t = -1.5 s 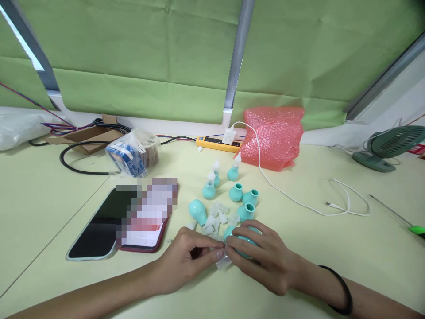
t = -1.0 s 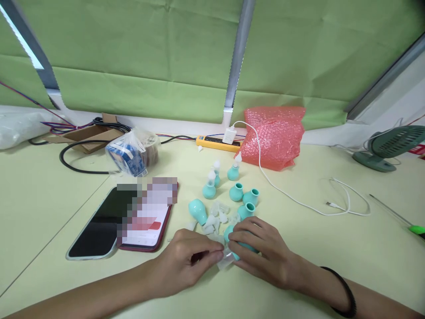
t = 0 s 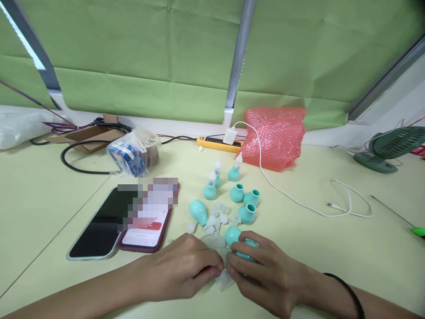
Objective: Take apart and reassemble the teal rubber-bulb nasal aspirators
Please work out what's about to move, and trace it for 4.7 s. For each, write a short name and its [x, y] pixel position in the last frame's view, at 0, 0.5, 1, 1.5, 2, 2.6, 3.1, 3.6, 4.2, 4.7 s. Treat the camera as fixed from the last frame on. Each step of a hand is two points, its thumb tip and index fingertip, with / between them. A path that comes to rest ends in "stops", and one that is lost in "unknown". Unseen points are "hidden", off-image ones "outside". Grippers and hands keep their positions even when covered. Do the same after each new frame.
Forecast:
teal rubber bulb: [247, 251] [247, 251] [249, 251] [250, 246] [250, 245] [257, 258] [255, 257] [253, 259] [250, 258] [255, 257]
clear plastic tube: [224, 276] [225, 276] [227, 262] [229, 257] [229, 263] [231, 261] [231, 258] [231, 259] [227, 253] [229, 256]
left hand: [218, 270]/[221, 276] [214, 272]/[214, 278] [215, 256]/[217, 263] [221, 256]/[232, 250] [223, 261]/[223, 267] [226, 253]/[222, 259] [214, 241]/[214, 247] [211, 235]/[224, 225] [227, 267]/[225, 259] [226, 268]/[229, 264]
right hand: [242, 275]/[239, 281] [240, 273]/[241, 283] [243, 254]/[239, 263] [244, 249]/[239, 257] [244, 255]/[245, 270] [248, 252]/[244, 262] [243, 257]/[246, 262] [242, 257]/[243, 262] [237, 260]/[235, 250] [236, 274]/[237, 249]

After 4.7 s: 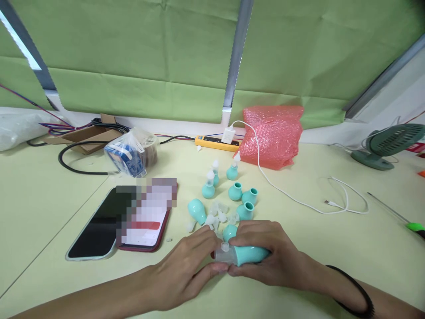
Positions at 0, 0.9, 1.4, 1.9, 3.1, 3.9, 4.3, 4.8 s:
teal rubber bulb: [252, 254] [253, 249] [256, 249] [264, 226] [254, 185] stops
teal rubber bulb: [232, 173] [232, 173] [232, 173] [232, 173] [232, 173] [246, 262] [247, 299] [245, 276]
clear plastic tube: [225, 253] [227, 254] [231, 261] [229, 274] [228, 251] stops
clear plastic tube: [234, 163] [234, 163] [234, 163] [234, 163] [234, 163] [234, 254] [229, 289] [218, 283]
white nozzle tip: [236, 157] [236, 157] [236, 157] [236, 157] [236, 157] [223, 250] [206, 249] [222, 222]
left hand: [223, 266]/[226, 261] [224, 266]/[225, 267] [223, 270]/[232, 265] [222, 283]/[229, 271] [203, 262]/[212, 253] [212, 256]/[211, 254] [213, 225]/[202, 267] [215, 230]/[213, 199]
right hand: [232, 271]/[233, 247] [235, 285]/[231, 252] [246, 292]/[237, 261] [256, 237]/[249, 224] [241, 170]/[234, 162] [246, 269]/[226, 271] [229, 302]/[213, 303] [230, 286]/[217, 289]

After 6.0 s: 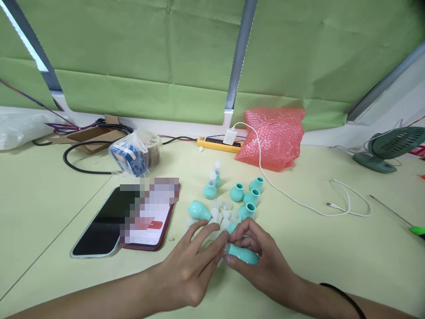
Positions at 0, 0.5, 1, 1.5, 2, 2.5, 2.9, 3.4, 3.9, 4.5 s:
teal rubber bulb: [244, 255] [246, 256] [248, 258] [249, 260] [246, 262] [249, 270] [250, 258] [252, 270] [248, 270] [256, 302]
clear plastic tube: [224, 249] [224, 249] [225, 249] [226, 249] [225, 250] [224, 254] [225, 245] [223, 259] [223, 265] [219, 296]
left hand: [216, 256]/[224, 256] [211, 251]/[221, 256] [214, 259]/[223, 255] [218, 254]/[224, 261] [214, 270]/[217, 268] [216, 291]/[220, 278] [218, 286]/[217, 284] [207, 222]/[208, 229] [233, 280]/[220, 271] [234, 312]/outside
right hand: [228, 258]/[238, 244] [232, 256]/[240, 249] [232, 257]/[243, 253] [234, 260]/[240, 259] [236, 258]/[236, 266] [236, 265]/[237, 267] [237, 259]/[246, 262] [237, 270]/[244, 271] [232, 280]/[235, 261] outside

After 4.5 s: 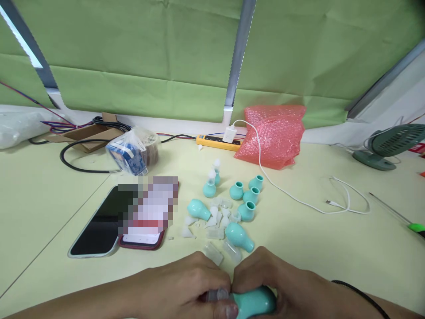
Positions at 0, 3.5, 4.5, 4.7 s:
teal rubber bulb: [256, 302] [269, 219] [269, 219] hidden
teal rubber bulb: [210, 190] hidden [179, 244] [193, 234]
teal rubber bulb: [217, 179] hidden [262, 247] [266, 229]
clear plastic tube: [218, 296] [210, 237] stops
clear plastic tube: [211, 181] hidden [195, 206] [199, 207]
clear plastic tube: [216, 170] hidden [244, 222] [250, 200]
right hand: outside [284, 215]/[277, 185] [240, 239]/[251, 256] [249, 216]/[248, 216]

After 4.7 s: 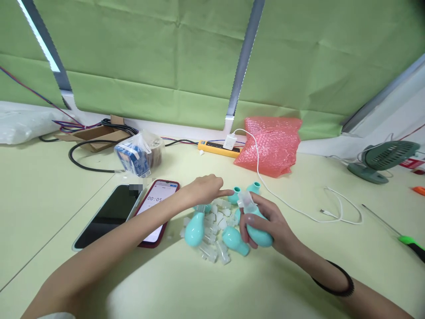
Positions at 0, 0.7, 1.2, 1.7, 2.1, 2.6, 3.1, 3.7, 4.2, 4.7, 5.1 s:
teal rubber bulb: [195, 230] [199, 241] [228, 248] [220, 243] [178, 234] [197, 232] [195, 257] [192, 224] [195, 224] [201, 218] [210, 217]
teal rubber bulb: [260, 229] [262, 218] [255, 210] [258, 212] [263, 216] [267, 208] [259, 220] [268, 207] [262, 175] [244, 183] [242, 186]
clear plastic tube: [200, 208] [202, 217] [224, 226] [217, 222] [199, 202] [201, 206] [207, 222] [196, 200] [198, 205] [203, 200] [206, 198]
clear plastic tube: [247, 202] [249, 193] [258, 191] [258, 190] [248, 193] [254, 186] [238, 208] [219, 182] hidden hidden hidden
left hand: [234, 191]/[217, 196] [250, 198]/[241, 204] [251, 191]/[252, 198] [247, 194]/[251, 198] [240, 196]/[238, 198] [224, 197]/[224, 199] [259, 204]/[234, 218] [233, 187]/[213, 192] [217, 190]/[215, 186] [229, 181]/[216, 187] [231, 172]/[216, 180]
right hand: [244, 214]/[244, 215] [253, 199]/[246, 210] [255, 195]/[249, 199] [255, 195]/[249, 200] [254, 194]/[246, 202] [255, 192]/[248, 196] [235, 217]/[238, 224] [253, 204]/[250, 210] [262, 172]/[259, 163] [245, 182]/[244, 180] [246, 182]/[242, 180]

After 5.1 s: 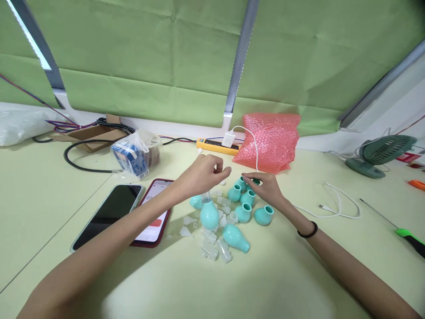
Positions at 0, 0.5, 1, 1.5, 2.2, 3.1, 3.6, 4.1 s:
teal rubber bulb: [209, 215] [226, 216] [240, 230] [255, 215] [259, 219] [266, 215] [273, 215] [269, 208]
clear plastic tube: [205, 197] [217, 203] [220, 216] [244, 192] [248, 188] [264, 183] [259, 183] [259, 180]
left hand: [230, 170]/[215, 178] [236, 165]/[220, 178] [245, 158]/[228, 187] [232, 185]/[230, 192] [250, 196]/[245, 200] [259, 186]/[263, 192] [255, 184]/[252, 189] [222, 196]/[225, 204]
right hand: [246, 179]/[241, 178] [246, 191]/[243, 184] [230, 236]/[222, 216] [243, 201]/[237, 201] [254, 192]/[244, 210] [268, 189]/[254, 203] [265, 187]/[258, 207] [263, 187]/[256, 200]

